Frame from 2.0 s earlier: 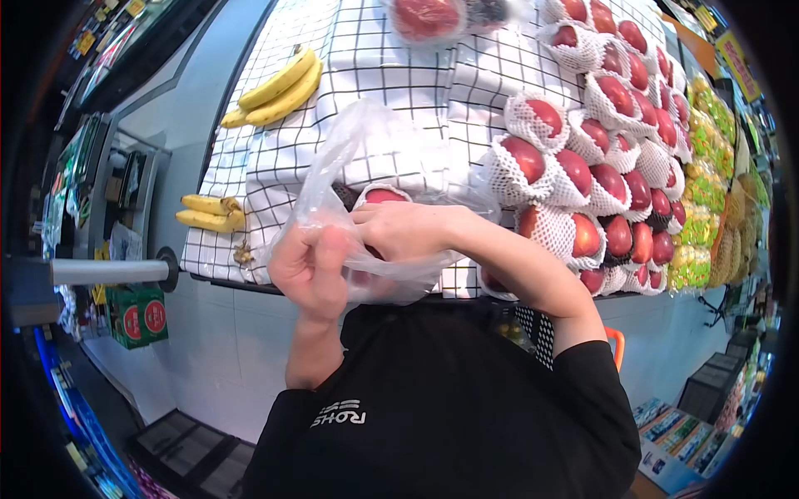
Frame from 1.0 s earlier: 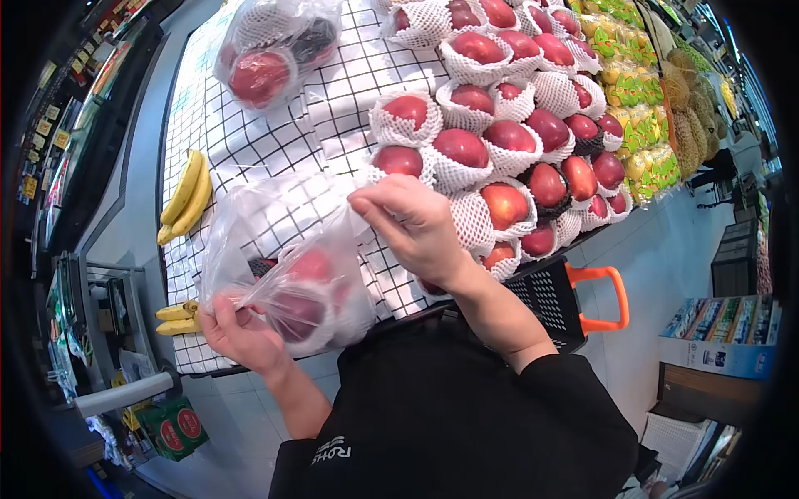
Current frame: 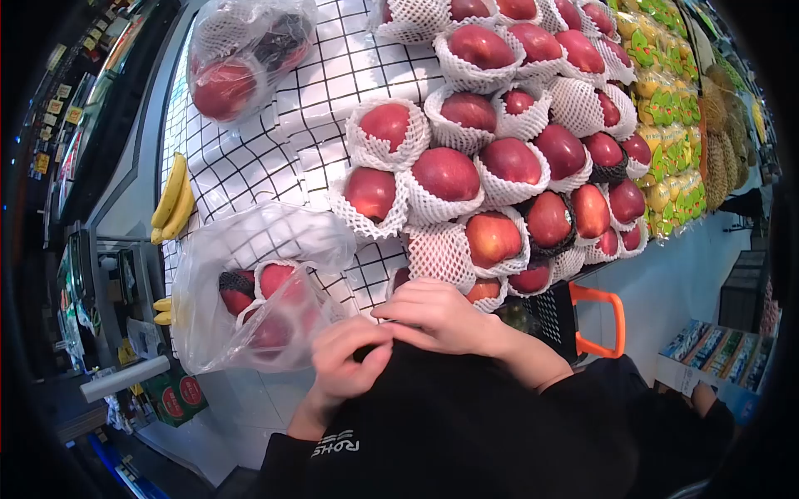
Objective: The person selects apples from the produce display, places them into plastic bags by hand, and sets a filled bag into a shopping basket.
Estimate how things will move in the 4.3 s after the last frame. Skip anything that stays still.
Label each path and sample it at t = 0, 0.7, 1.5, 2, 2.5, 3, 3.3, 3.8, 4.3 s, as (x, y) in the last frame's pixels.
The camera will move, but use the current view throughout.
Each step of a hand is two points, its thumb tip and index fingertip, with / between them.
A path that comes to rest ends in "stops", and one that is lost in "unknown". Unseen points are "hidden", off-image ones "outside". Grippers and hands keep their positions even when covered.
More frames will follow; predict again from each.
red apple in white foam net: (370, 198) (370, 198) (367, 216) (336, 237) (362, 296) (382, 322) (386, 307) (432, 304) (252, 219)
left hand: (383, 337)/(383, 339) (367, 241)/(336, 211) (394, 238)/(323, 192) (317, 263)/(335, 224) (304, 314)/(361, 271) (391, 372)/(325, 277) (392, 378)/(301, 290) (373, 413)/(269, 355) (161, 340)/(173, 335)
right hand: (388, 329)/(383, 315) (381, 233)/(358, 167) (395, 226)/(356, 205) (398, 229)/(394, 166) (401, 268)/(395, 234) (402, 414)/(438, 266) (395, 382)/(429, 276) (453, 337)/(427, 256) (234, 263)/(235, 198)

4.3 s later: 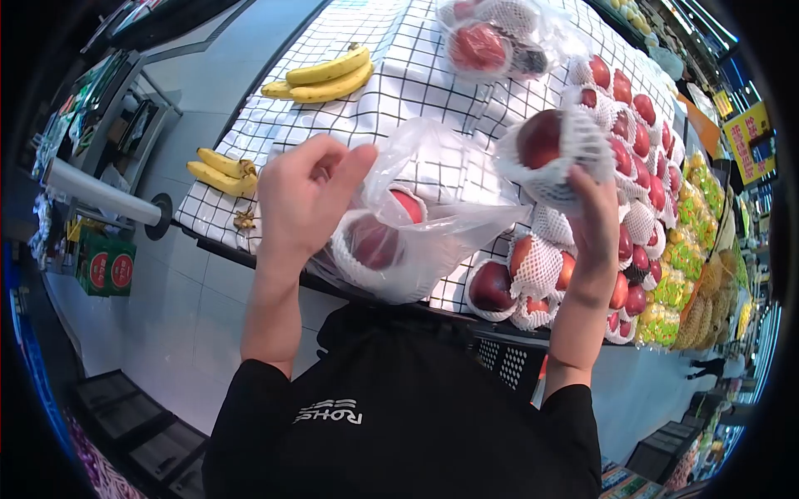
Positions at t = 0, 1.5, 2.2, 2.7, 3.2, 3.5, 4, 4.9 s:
clear plastic bag of apples: (402, 215) (367, 236) (380, 205) (378, 213) (394, 225) (398, 222) (378, 216) (376, 211)
red apple in white foam net: (556, 152) hidden (363, 197) (354, 221) (348, 206) (345, 197) (339, 184) (333, 203)
left hand: (372, 154)/(350, 166) (398, 112)/(401, 143) (352, 66)/(357, 100) (359, 68)/(355, 106) (397, 120)/(394, 149) (408, 129)/(399, 157) (337, 117)/(340, 143) (366, 164)/(358, 177)
right hand: (567, 165)/(560, 134) (383, 213)/(375, 189) (350, 203)/(345, 150) (339, 217)/(338, 192) (365, 188)/(358, 141) (356, 183)/(352, 157) (361, 215)/(359, 182) (459, 236)/(461, 210)

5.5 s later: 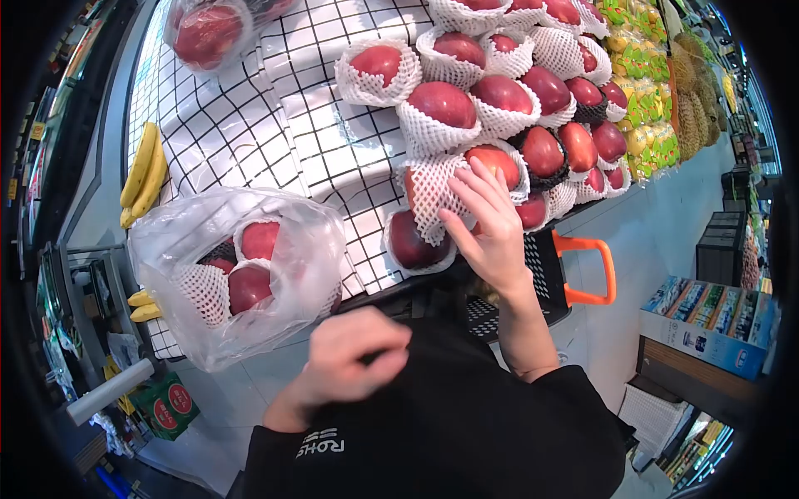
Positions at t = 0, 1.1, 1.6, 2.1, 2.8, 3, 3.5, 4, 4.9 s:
clear plastic bag of apples: (237, 272) (237, 272) (237, 272) (237, 272) (237, 272) (214, 280) (216, 290) (216, 276) (231, 254)
orange-red apple in white foam net: (434, 192) (431, 197) (424, 220) (415, 237) (326, 220) (226, 267) (255, 241) (284, 233) (295, 231)
left hand: (405, 357)/(403, 333) (423, 192)/(387, 169) (406, 228)/(387, 185) (391, 244)/(380, 213) (327, 346)/(266, 299) (290, 330)/(280, 316) (279, 314)/(270, 309) (247, 293)/(237, 290) (218, 256)/(220, 253)
right hand: (449, 211)/(456, 184) (440, 232)/(448, 166) (436, 280)/(444, 152) (426, 290)/(403, 184) (329, 233)/(297, 178) (197, 280)/(205, 267) (240, 272)/(241, 232) (289, 260)/(260, 228) (270, 173)/(267, 174)

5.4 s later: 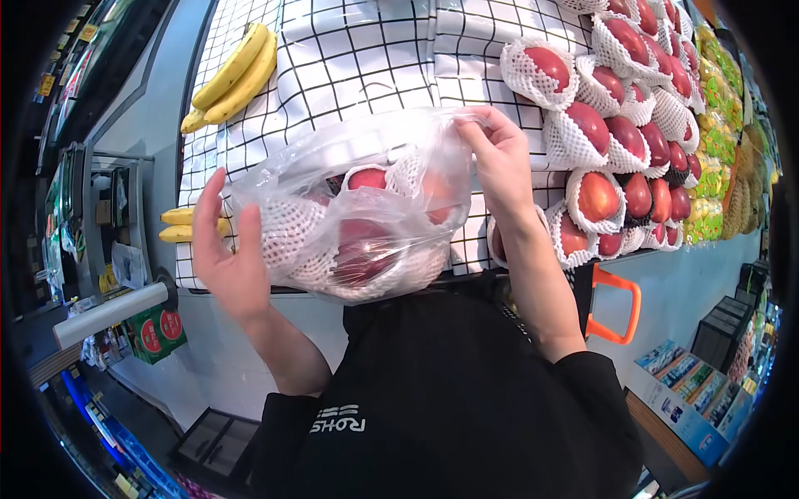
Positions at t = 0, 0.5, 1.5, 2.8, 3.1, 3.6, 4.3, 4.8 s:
large red apple in white foam net: (578, 133) (578, 133) (578, 133) (578, 130) (579, 140) (571, 149) (561, 209) (525, 222)
left hand: (243, 208)/(211, 177) (239, 187)/(244, 182) (259, 220)/(245, 203) (554, 196)/(534, 167) (556, 144)/(560, 143) (550, 137)/(563, 137) (609, 283)/(551, 165) (547, 280)/(476, 163)
right hand: (457, 121)/(452, 116) (442, 156)/(438, 162) (447, 182)/(442, 161) (578, 164)/(612, 120) (589, 181)/(610, 133) (599, 171)/(606, 124) (627, 223)/(578, 182) (573, 256)/(551, 215)

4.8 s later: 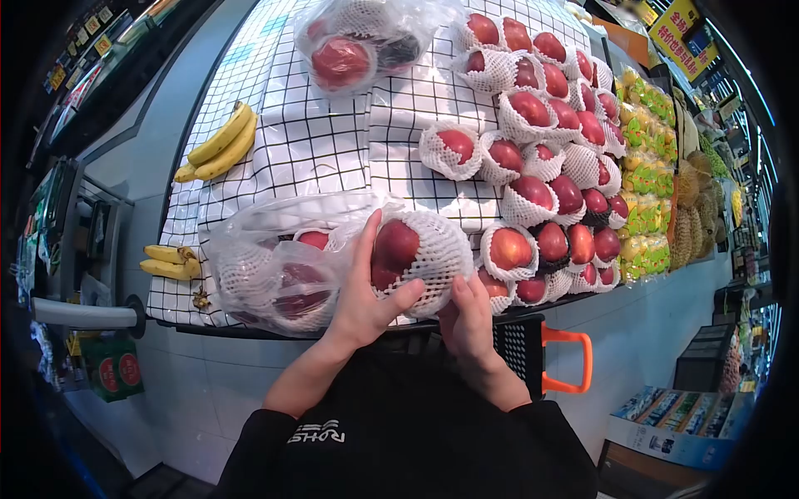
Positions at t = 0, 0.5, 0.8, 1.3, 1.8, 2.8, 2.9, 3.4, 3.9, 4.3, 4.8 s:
clear plastic bag of apples: (287, 264) (287, 264) (287, 264) (287, 264) (287, 264) (283, 258) (283, 259) (293, 257) (306, 264) (307, 265) (314, 263)
large red apple in white foam net: (419, 259) (402, 285) (385, 312) (373, 316) (355, 222) (301, 231) (299, 229) (304, 230) (305, 224) stops
left hand: (423, 289)/(374, 215) (405, 321)/(365, 221) (396, 352)/(352, 234) (379, 348)/(348, 225) (305, 267)/(304, 261) (311, 320)/(297, 317) (308, 315)/(294, 311) (282, 295)/(268, 280) (285, 280)/(274, 270) (262, 238)/(236, 202) (263, 232)/(255, 214)
right hand: (453, 276)/(437, 251) (453, 332)/(476, 213) (406, 378)/(392, 248) (390, 352)/(356, 255) (383, 216)/(353, 177) (303, 254)/(291, 194) (300, 254)/(289, 193) (300, 251)/(305, 184) (302, 245)/(317, 181) (307, 236)/(324, 180) (449, 163)/(474, 125)

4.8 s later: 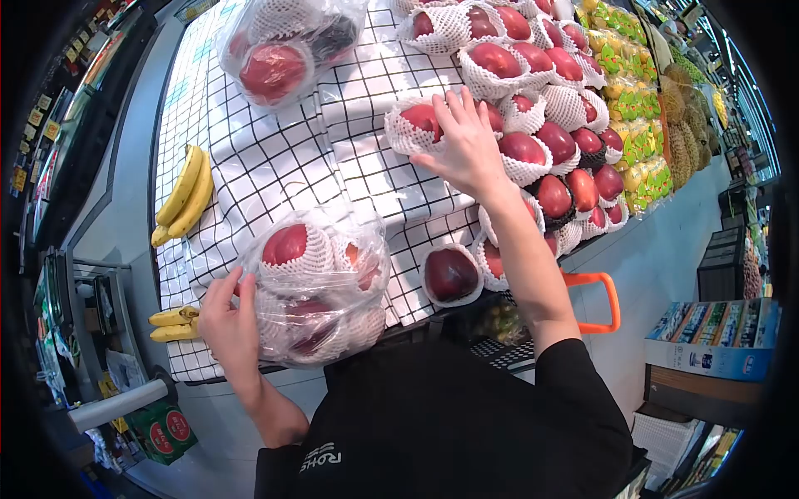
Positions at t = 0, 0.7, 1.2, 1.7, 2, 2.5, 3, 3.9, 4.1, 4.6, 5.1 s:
clear plastic bag of apples: (312, 289) (311, 286) (280, 291) (280, 291) (280, 291) (280, 291) (280, 291) (280, 291) (280, 291) (307, 316) (277, 293)
red apple in loose white foam net: (416, 126) (386, 142) (399, 139) (395, 130) (414, 131) (421, 228) (412, 241) (434, 221) (413, 191) (286, 256) (327, 309)
left hand: (248, 282)/(235, 266) (242, 283)/(229, 269) (423, 189)/(389, 167) (400, 135)/(370, 136) (402, 147)/(388, 125) (435, 218)/(415, 180) (426, 243)/(398, 232) (421, 293)/(366, 238) (372, 318)/(331, 277) (288, 353)/(268, 350) (314, 366)/(279, 367)
right hand: (422, 145)/(438, 96) (386, 186)/(390, 115) (425, 125)/(419, 108) (416, 129)/(418, 116) (455, 131)/(429, 124) (459, 195)/(407, 200) (474, 220)/(408, 213) (459, 280)/(442, 193) (429, 239)/(408, 163) (294, 312)/(245, 223) (345, 332)/(284, 304)

